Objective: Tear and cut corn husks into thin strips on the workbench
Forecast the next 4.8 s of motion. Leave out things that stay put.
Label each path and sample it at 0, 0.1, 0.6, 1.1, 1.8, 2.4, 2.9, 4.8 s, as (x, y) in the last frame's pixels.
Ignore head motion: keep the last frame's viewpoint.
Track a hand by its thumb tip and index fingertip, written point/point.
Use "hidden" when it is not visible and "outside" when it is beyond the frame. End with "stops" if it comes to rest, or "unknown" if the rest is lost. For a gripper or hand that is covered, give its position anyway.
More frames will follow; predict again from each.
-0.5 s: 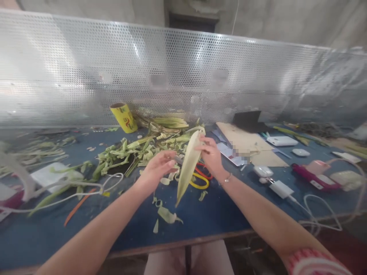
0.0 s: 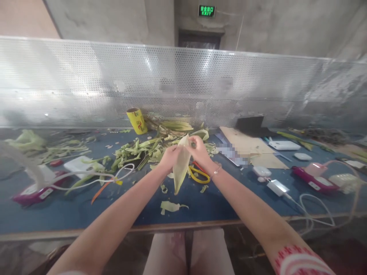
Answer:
single pale corn husk: (181, 163) (182, 169) (177, 180) (165, 168) (158, 157) (156, 156) (158, 156) (160, 157)
scissors with yellow and red handles: (197, 173) (197, 173) (197, 173) (194, 167) (192, 151) (189, 155) (188, 158) (199, 171)
left hand: (183, 148)/(184, 152) (185, 150)/(186, 153) (179, 151)/(177, 158) (157, 144)/(160, 143) (155, 137)/(154, 136) (164, 142)/(165, 142) (167, 143)/(167, 145) (163, 143)/(163, 145)
right hand: (187, 147)/(188, 140) (188, 146)/(191, 137) (186, 152)/(187, 145) (198, 172)/(200, 172) (190, 156)/(195, 149) (186, 159)/(191, 156) (184, 159)/(194, 161) unknown

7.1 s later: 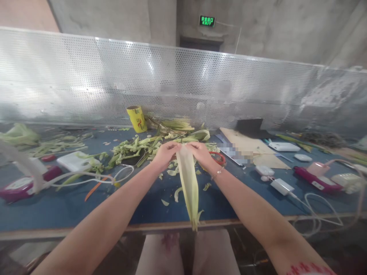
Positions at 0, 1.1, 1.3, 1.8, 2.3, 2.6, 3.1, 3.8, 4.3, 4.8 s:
single pale corn husk: (188, 181) (167, 170) (161, 173) (160, 164) (160, 165) (161, 167) (161, 165) (159, 167) (154, 165) (156, 166)
scissors with yellow and red handles: (216, 160) (204, 159) (204, 159) (201, 148) (196, 155) (196, 156) (198, 154) stops
left hand: (183, 146)/(181, 148) (170, 141)/(169, 143) (170, 146)/(171, 145) (164, 142)/(162, 147) (168, 143)/(167, 146) (172, 145)/(170, 147) (170, 142)/(168, 142) (168, 143)/(167, 145) (168, 143)/(167, 145) (170, 142)/(170, 145)
right hand: (186, 145)/(186, 152) (209, 158)/(208, 157) (205, 160)/(206, 157) (196, 152)/(200, 146) (191, 159)/(194, 152) (191, 158)/(192, 154) (192, 158)/(197, 159) (193, 158)/(196, 160) (194, 159)/(197, 160) (192, 160)/(199, 160)

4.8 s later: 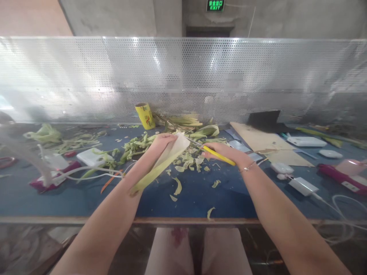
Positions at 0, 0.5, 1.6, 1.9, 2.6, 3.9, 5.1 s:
single pale corn husk: (163, 161) (165, 164) (179, 169) (171, 165) (167, 163) (168, 163) (172, 156)
scissors with yellow and red handles: (208, 150) (206, 151) (197, 143) (212, 144) (214, 149) (215, 150) (217, 155)
left hand: (178, 138)/(177, 140) (181, 142)/(181, 142) (193, 149)/(191, 153) (185, 146)/(185, 148) (181, 145)/(180, 146) (183, 145)/(182, 147) (185, 146)/(183, 147)
right hand: (200, 156)/(208, 156) (199, 154)/(206, 156) (198, 147)/(196, 138) (208, 149)/(210, 140) (211, 155)/(211, 147) (213, 156)/(215, 151) (215, 165)/(210, 156)

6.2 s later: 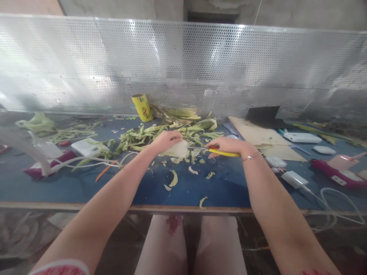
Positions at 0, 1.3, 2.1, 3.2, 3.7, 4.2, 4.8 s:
single pale corn husk: (175, 150) (171, 147) (172, 148) (172, 148) (167, 139) (178, 151) (183, 165)
scissors with yellow and red handles: (212, 150) (208, 149) (207, 151) (209, 151) (219, 147) (210, 148) (219, 149)
left hand: (179, 139)/(181, 142) (174, 135)/(175, 137) (177, 137)/(178, 138) (177, 137)/(177, 138) (166, 126)/(165, 127) (172, 124)/(172, 127) (187, 135)/(182, 139)
right hand: (209, 158)/(206, 152) (205, 157)/(205, 150) (204, 161)/(203, 152) (207, 159)/(206, 153) (216, 147)/(220, 145) (204, 135)/(208, 139) (186, 138)/(188, 139)

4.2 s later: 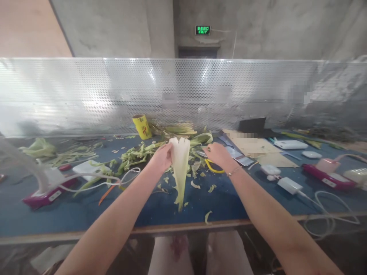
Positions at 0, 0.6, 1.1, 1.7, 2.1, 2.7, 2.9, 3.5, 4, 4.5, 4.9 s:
single pale corn husk: (181, 167) (186, 180) (186, 181) (181, 180) (183, 176) (184, 174) (183, 174) (181, 172) (185, 172) (185, 172) (187, 177)
scissors with yellow and red handles: (210, 161) (218, 162) stops
left hand: (174, 142)/(173, 144) (188, 150)/(184, 155) (188, 152)/(187, 157) (182, 149)/(183, 155) (177, 147)/(179, 153) (181, 150)/(180, 158) (181, 149)/(180, 158) (180, 148)/(180, 156) (186, 150)/(185, 154) (184, 150)/(184, 157) (184, 149)/(181, 158)
right hand: (203, 149)/(207, 153) (187, 154)/(188, 154) (187, 155)/(190, 157) (185, 157)/(190, 146) (185, 154)/(185, 152) (189, 154)/(188, 153) (190, 155)/(186, 156) (186, 158)/(185, 153) (188, 154)/(186, 150) (189, 151)/(187, 149) (189, 154)/(188, 156)

